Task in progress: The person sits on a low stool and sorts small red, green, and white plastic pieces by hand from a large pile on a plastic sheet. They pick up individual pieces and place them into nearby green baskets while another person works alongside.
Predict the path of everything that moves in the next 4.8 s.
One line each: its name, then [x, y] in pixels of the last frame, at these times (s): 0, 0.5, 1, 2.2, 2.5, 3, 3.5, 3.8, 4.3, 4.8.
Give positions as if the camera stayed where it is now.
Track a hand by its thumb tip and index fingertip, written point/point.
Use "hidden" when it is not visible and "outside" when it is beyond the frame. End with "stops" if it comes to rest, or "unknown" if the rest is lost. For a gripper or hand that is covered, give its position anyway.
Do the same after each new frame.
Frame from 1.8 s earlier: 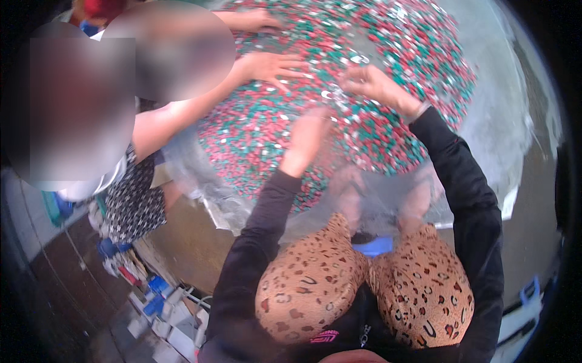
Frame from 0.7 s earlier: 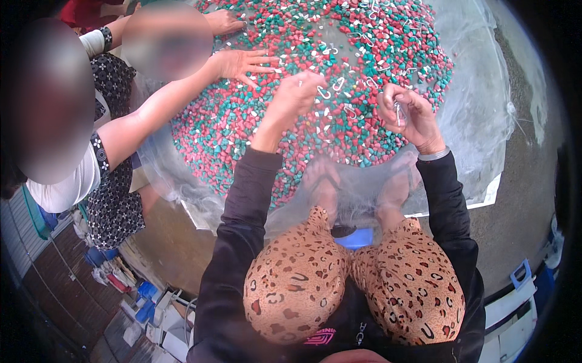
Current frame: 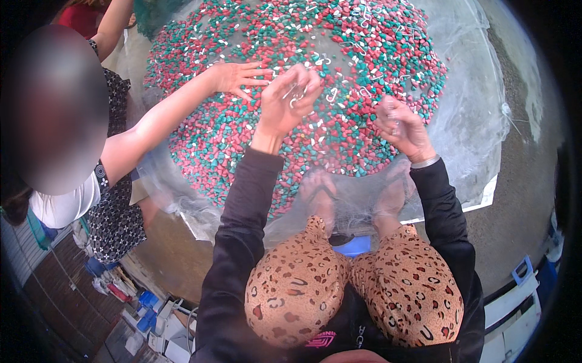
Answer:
bunch of small silver hooks: [296, 93] hidden hidden hidden hidden [304, 105] [324, 99] [320, 98] [289, 96] [260, 107]
bunch of small silver hooks: [395, 126] [403, 99] hidden hidden [393, 115] [389, 120] [407, 120] [384, 170] hidden hidden
left hand: [293, 69]/[304, 84] [334, 85]/[328, 83] [341, 82]/[342, 84] [334, 90]/[333, 91] [328, 86]/[327, 92] [311, 90]/[314, 99] [328, 99]/[314, 95] [322, 105]/[313, 101] [285, 103]/[280, 107] [266, 95]/[276, 89]
right hand: [390, 113]/[387, 113] [399, 80]/[389, 86] [362, 105]/[364, 101] [356, 104]/[359, 99] [378, 99]/[373, 102] [382, 104]/[371, 98] [403, 103]/[380, 93] [384, 165]/[356, 157] [349, 200]/[346, 195] [353, 101]/[351, 88]

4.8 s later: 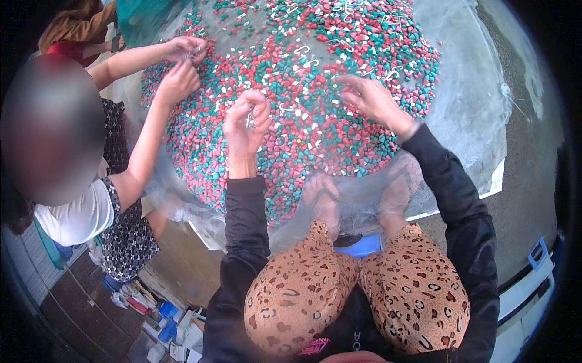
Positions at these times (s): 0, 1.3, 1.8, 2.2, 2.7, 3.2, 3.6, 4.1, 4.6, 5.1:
bunch of small silver hooks: [249, 118] hidden hidden hidden hidden [263, 61] [292, 68] [329, 79] [343, 107] hidden
bunch of small silver hooks: hidden hidden [398, 95] [395, 97] [392, 100] [422, 75] [410, 77] [394, 81] hidden hidden
left hand: [254, 105]/[264, 98] [328, 94]/[324, 86] [308, 88]/[298, 88] [317, 67]/[307, 60] [287, 80]/[287, 80] [255, 37]/[274, 42] [302, 54]/[301, 53] [317, 54]/[324, 59] [325, 80]/[350, 76] outside
right hand: [345, 100]/[342, 87] [366, 109]/[369, 100] [399, 81]/[394, 83] [351, 78]/[348, 74] [384, 86]/[384, 95] [405, 54]/[400, 63] [371, 81]/[363, 71] [391, 52]/[386, 62] [345, 112]/[335, 84] [406, 64]/[401, 38]

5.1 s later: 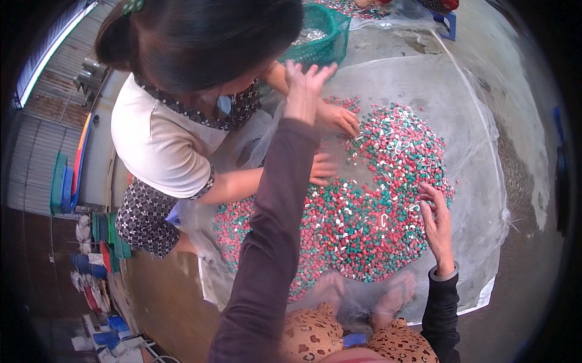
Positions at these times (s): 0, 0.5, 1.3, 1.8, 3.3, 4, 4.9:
small handful of silver hooks: hidden hidden hidden hidden hidden [339, 197] [389, 192]
left hand: [308, 61]/[316, 54] [383, 206]/[389, 197] [365, 174]/[371, 179] [390, 173]/[387, 166] [376, 187]/[373, 180] [347, 181]/[350, 185] [388, 198]/[386, 202]
right hand: [422, 204]/[424, 185] [423, 207]/[429, 188] [411, 200]/[408, 197] [427, 192]/[423, 186] [419, 178]/[434, 164] [427, 209]/[436, 202] [422, 204]/[420, 204]

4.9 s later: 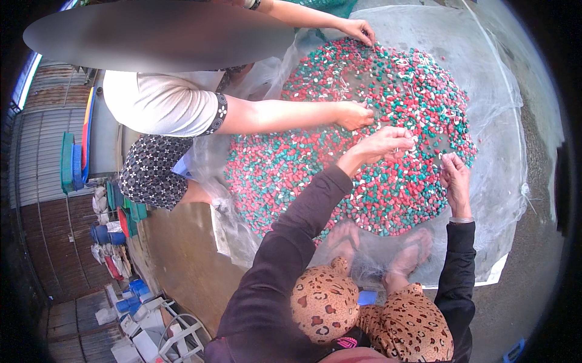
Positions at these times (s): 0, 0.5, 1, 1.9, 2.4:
small handful of silver hooks: [411, 139] [405, 174] hidden hidden hidden
left hand: [410, 146]/[408, 150] [403, 150]/[417, 157] outside [391, 152]/[408, 142] [362, 153]/[358, 150]
right hand: [445, 157]/[443, 157] [414, 170]/[414, 155] [453, 153]/[462, 128] [419, 167]/[413, 149] [416, 182]/[414, 159]

